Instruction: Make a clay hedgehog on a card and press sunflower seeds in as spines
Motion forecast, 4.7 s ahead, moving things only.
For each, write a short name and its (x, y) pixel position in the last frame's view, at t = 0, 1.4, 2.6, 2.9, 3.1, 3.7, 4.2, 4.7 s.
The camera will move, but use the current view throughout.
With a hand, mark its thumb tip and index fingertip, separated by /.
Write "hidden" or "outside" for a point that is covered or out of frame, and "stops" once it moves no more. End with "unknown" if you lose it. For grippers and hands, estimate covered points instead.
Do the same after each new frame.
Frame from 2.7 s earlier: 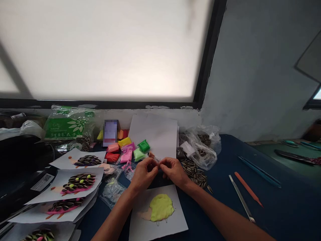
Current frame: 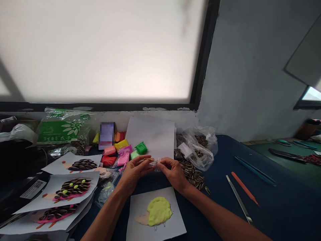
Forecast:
small clear bag of brown clay: (153, 164) (150, 168) (152, 168) (152, 168) (152, 168) (150, 169) (142, 165) (136, 165)
left hand: (151, 159)/(150, 156) (154, 160)/(152, 167) (156, 163)/(155, 168) (157, 162)/(155, 166) (158, 164)/(154, 166) (156, 167)/(151, 167) (144, 161)/(142, 156) (138, 153)/(139, 159)
right hand: (157, 164)/(156, 168) (155, 164)/(155, 168) (155, 167)/(154, 168) (157, 166)/(156, 169) (157, 165)/(155, 170) (156, 168)/(154, 173) (162, 162)/(158, 162) (156, 170)/(155, 174)

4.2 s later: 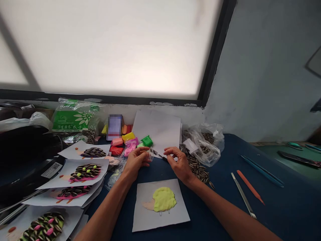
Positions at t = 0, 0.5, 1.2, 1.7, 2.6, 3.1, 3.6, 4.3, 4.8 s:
small clear bag of brown clay: (149, 157) (143, 156) (141, 170) (138, 179) (128, 187) stops
left hand: (151, 153)/(149, 148) (145, 145)/(146, 151) (152, 150)/(151, 157) (151, 166)/(151, 169) (144, 187)/(143, 182) stops
right hand: (169, 155)/(164, 155) (162, 162)/(161, 166) (160, 162)/(166, 171) (159, 163)/(160, 168) (160, 165)/(159, 169) (152, 191)/(145, 195) (144, 199)/(145, 200) (142, 199)/(142, 202) (143, 198)/(144, 203)

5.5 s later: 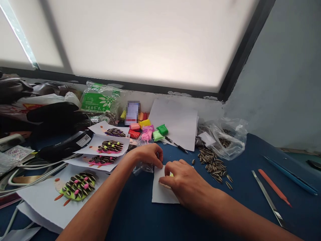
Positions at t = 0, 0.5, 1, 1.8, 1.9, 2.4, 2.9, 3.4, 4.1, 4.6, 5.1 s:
small clear bag of brown clay: (146, 167) (148, 166) (148, 167) (182, 153) (191, 149) (172, 147) (179, 144) stops
left hand: (161, 168)/(160, 164) (160, 168)/(160, 164) (161, 168)/(160, 164) (170, 143)/(162, 148) (169, 144)/(165, 146) (153, 146)/(154, 144) (158, 143)/(159, 142) (152, 142)/(152, 140) (160, 146)/(162, 145) (154, 147)/(158, 143) (144, 140)/(148, 139)
right hand: (170, 182)/(164, 187) (171, 182)/(164, 187) (171, 182)/(165, 187) (188, 148)/(186, 150) (188, 148)/(185, 150) (186, 151)/(184, 153) (186, 152)/(184, 154) (184, 152)/(182, 156) (199, 147)/(195, 143) (198, 148)/(195, 140) (197, 145)/(195, 140)

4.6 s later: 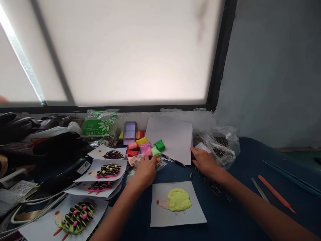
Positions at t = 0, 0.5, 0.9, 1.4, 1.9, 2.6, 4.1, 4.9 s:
small clear bag of black clay: hidden hidden hidden (180, 168) (155, 159) (160, 159) (160, 166) (159, 167)
left hand: (151, 165)/(155, 160) (140, 159)/(144, 157) (136, 163)/(141, 159) (134, 160)/(138, 157) (142, 145)/(144, 145) (163, 158)/(160, 154) (165, 158)/(161, 162) (166, 161)/(163, 163)
right hand: (194, 160)/(190, 152) (191, 157)/(188, 152) (192, 161)/(191, 157) (182, 172)/(177, 165) (164, 166)/(156, 157) (169, 153)/(168, 160) (169, 161)/(169, 161) (165, 163)/(163, 162)

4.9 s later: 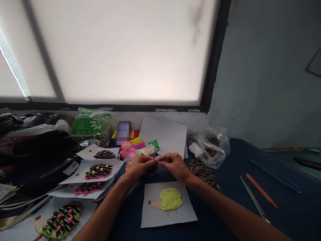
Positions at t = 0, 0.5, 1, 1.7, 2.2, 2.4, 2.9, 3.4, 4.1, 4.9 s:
small clear bag of black clay: (152, 166) (152, 166) (153, 166) (151, 164) (147, 165) (147, 170) stops
left hand: (159, 160)/(157, 163) (160, 161)/(154, 160) (161, 162)/(156, 160) (151, 160)/(153, 158) (149, 156)/(149, 162) (150, 155)/(147, 165) (147, 157)/(148, 160) (148, 156)/(151, 156) (156, 166)/(157, 168) (148, 152)/(151, 153)
right hand: (158, 162)/(156, 161) (159, 163)/(155, 163) (159, 163)/(157, 165) (164, 159)/(160, 158) (162, 169)/(161, 173) (164, 166)/(164, 171) (165, 164)/(169, 172) (167, 165)/(170, 173) (168, 167)/(170, 173) (168, 158)/(167, 167)

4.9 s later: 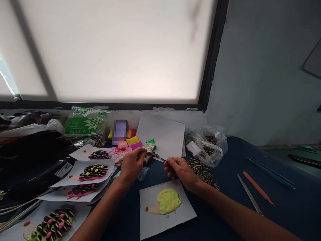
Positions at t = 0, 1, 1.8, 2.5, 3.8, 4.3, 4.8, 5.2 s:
small clear bag of black clay: (143, 169) (148, 164) (155, 170) (156, 169) stops
left hand: (145, 152)/(148, 153) (148, 162)/(148, 160) (162, 167)/(158, 164) (163, 161)/(159, 166) (163, 165)/(162, 160) (165, 166)/(161, 160) (164, 165)/(160, 158) (163, 170)/(162, 160)
right hand: (166, 157)/(165, 167) (163, 165)/(162, 167) (164, 166)/(162, 167) stops

